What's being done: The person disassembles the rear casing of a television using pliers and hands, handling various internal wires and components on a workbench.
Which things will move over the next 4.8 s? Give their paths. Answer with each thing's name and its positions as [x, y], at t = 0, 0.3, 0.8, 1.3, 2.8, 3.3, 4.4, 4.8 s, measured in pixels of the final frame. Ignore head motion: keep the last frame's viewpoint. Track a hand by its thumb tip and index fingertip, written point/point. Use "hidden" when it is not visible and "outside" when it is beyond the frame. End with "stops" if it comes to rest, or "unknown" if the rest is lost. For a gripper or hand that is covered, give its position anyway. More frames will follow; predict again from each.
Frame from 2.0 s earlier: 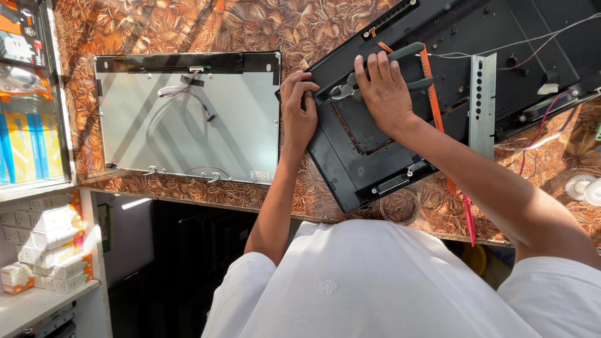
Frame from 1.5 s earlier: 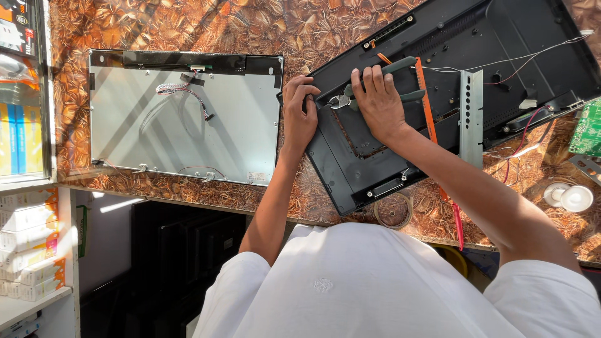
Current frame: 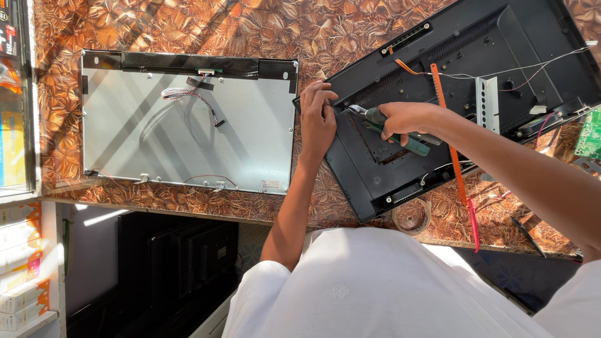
green-handled cutting pliers: [393, 126] [392, 128] [388, 129] [388, 132] [386, 126] [378, 110] [410, 110] [374, 119]
left hand: [323, 103]/[337, 98] [322, 103]/[336, 98] [322, 104]/[336, 99] [323, 104]/[338, 99] [323, 105]/[338, 101] [323, 105]/[337, 100] [328, 107]/[347, 109] [329, 104]/[348, 106]
right hand: [384, 136]/[384, 108] [383, 137]/[383, 112] [376, 136]/[377, 117] [372, 136]/[374, 124] [374, 131]/[378, 118] [379, 124]/[389, 119] [402, 115]/[399, 104] [385, 126]/[378, 103]

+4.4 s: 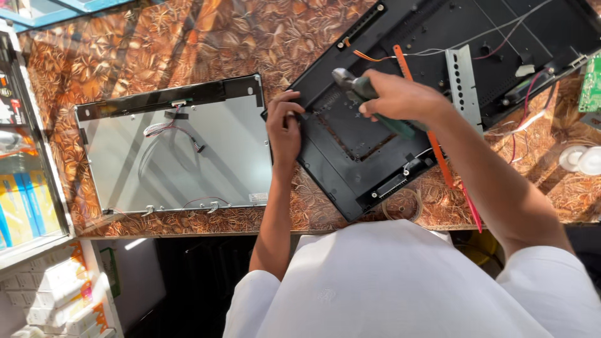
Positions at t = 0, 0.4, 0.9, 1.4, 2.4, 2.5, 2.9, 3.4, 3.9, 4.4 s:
green-handled cutting pliers: [373, 100] [346, 112] [344, 124] [343, 129] [343, 129] [344, 129] [364, 107] [404, 183] [396, 168] [359, 163]
right hand: [363, 108]/[362, 95] [356, 119]/[347, 95] [349, 132]/[345, 108] [347, 132]/[351, 109] [346, 137]/[347, 110] [345, 135]/[346, 107] [350, 106]/[353, 92] [400, 185]/[386, 164] [396, 168]/[375, 157] [359, 170]/[348, 154]

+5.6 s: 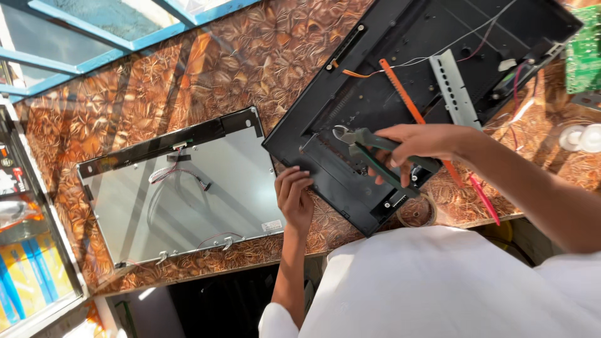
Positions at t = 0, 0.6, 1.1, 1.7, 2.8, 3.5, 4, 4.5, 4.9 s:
green-handled cutting pliers: [383, 158] [500, 208] [528, 149] [543, 158] stops
orange hacksaw blade: [420, 120] [420, 120] [425, 129] [445, 190] [507, 177] [501, 189] stops
perforated grey metal bracket: [456, 96] [456, 96] [456, 96] [459, 105] outside stops
left hand: [296, 180]/[316, 181] [395, 147]/[423, 129] [417, 114]/[416, 110] [382, 195]/[393, 184] [453, 191]/[461, 181] [469, 71]/[483, 56] [477, 51]/[485, 50] [583, 59]/outside [568, 104]/[560, 105]
right hand: [393, 164]/[360, 152] [499, 200]/[483, 191] [504, 159]/[541, 140] [457, 139]/[474, 125] outside outside outside outside outside

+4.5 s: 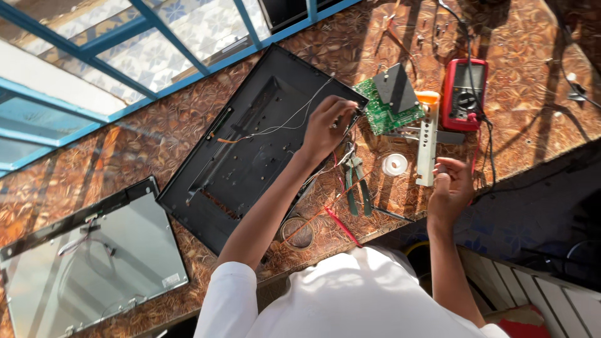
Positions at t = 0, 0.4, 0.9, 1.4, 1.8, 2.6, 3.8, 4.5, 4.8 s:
black plastic TV rear casing: [263, 150] [263, 150] [263, 150] [263, 150] [263, 150] [263, 150] [263, 150] [263, 150] [259, 166]
green-handled cutting pliers: [355, 181] [355, 181] [355, 181] [355, 181] [351, 170] [359, 165] [410, 159] [369, 202] [358, 207]
orange hacksaw blade: [321, 210] [321, 210] [321, 210] [321, 210] [321, 210] [316, 226] [324, 222] [316, 220] [316, 220]
left hand: [354, 113]/[359, 108] [384, 143]/[381, 143] [295, 208]/[297, 187] [272, 235]/[277, 239] [279, 221]/[280, 212] [290, 217]/[292, 207] [311, 243]/[306, 258] [286, 237]/[279, 230] [279, 241]/[274, 244]
right hand: [441, 172]/[440, 160] [411, 195]/[408, 184] [347, 212]/[338, 200] [309, 209]/[309, 198] [357, 174]/[357, 160] [354, 179]/[369, 154] [419, 154]/[443, 142] [374, 182]/[360, 172] [366, 189]/[356, 176]

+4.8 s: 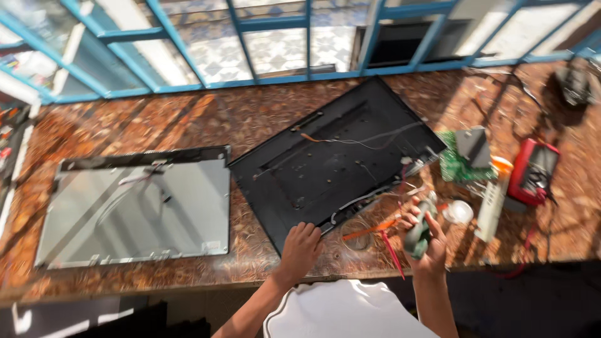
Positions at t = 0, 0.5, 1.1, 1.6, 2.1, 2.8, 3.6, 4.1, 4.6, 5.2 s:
black plastic TV rear casing: [333, 164] [340, 159] [345, 135] [329, 134] [327, 144] [333, 147] [397, 155] [401, 184] [383, 180] [379, 179]
green-handled cutting pliers: [421, 227] [439, 242] [432, 240] [417, 235] [359, 238] [368, 236] [440, 242] [437, 252] [417, 260] [399, 263]
left hand: [325, 239]/[318, 240] [317, 230]/[302, 236] [277, 175]/[263, 184] [253, 154]/[248, 166] [280, 151]/[268, 159] [253, 193]/[286, 168] [326, 245]/[332, 213] [332, 270]/[363, 247] [267, 179]/[262, 171] [299, 205]/[298, 197]
right hand: [429, 215]/[421, 202] [442, 232]/[435, 211] [432, 232]/[422, 211] [415, 224]/[407, 220] [354, 255]/[352, 225] [365, 252]/[364, 222] [430, 240]/[439, 221] [432, 238]/[435, 233] [423, 238]/[420, 240] [413, 237]/[411, 238]

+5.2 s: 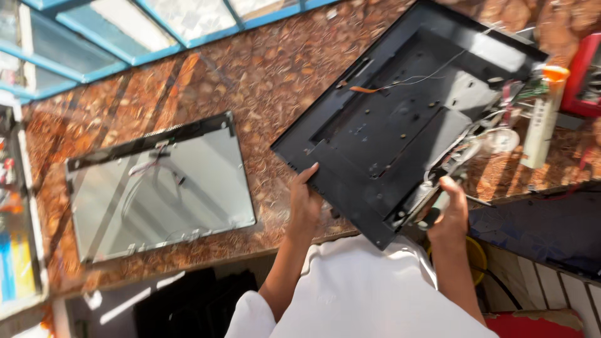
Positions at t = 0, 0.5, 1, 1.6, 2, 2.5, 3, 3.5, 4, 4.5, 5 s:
black plastic TV rear casing: [404, 122] [371, 95] [384, 60] [411, 81] [420, 80] [403, 91] [362, 62] [354, 60] [347, 72] [339, 58] [317, 57]
green-handled cutting pliers: [434, 208] [413, 191] [469, 177] [350, 163] [357, 164] [364, 162] [352, 161] [341, 162] [373, 138] [345, 144] [319, 147]
left hand: [317, 164]/[314, 155] [291, 166]/[287, 157] [258, 158]/[249, 142] [279, 167]/[267, 148] [290, 171]/[280, 155] [294, 168]/[292, 160] [286, 154]/[279, 176] [283, 155]/[286, 150] [277, 156]/[278, 157] [264, 163]/[246, 142] [238, 146]/[217, 136]
right hand: [446, 178]/[442, 179] [415, 176]/[420, 164] [454, 196]/[460, 150] [362, 185]/[343, 153] [373, 179]/[353, 155] [377, 175]/[359, 159] [368, 179]/[350, 149] [367, 166]/[342, 146] [361, 159]/[362, 154] [350, 163]/[336, 139] [317, 173]/[310, 152]

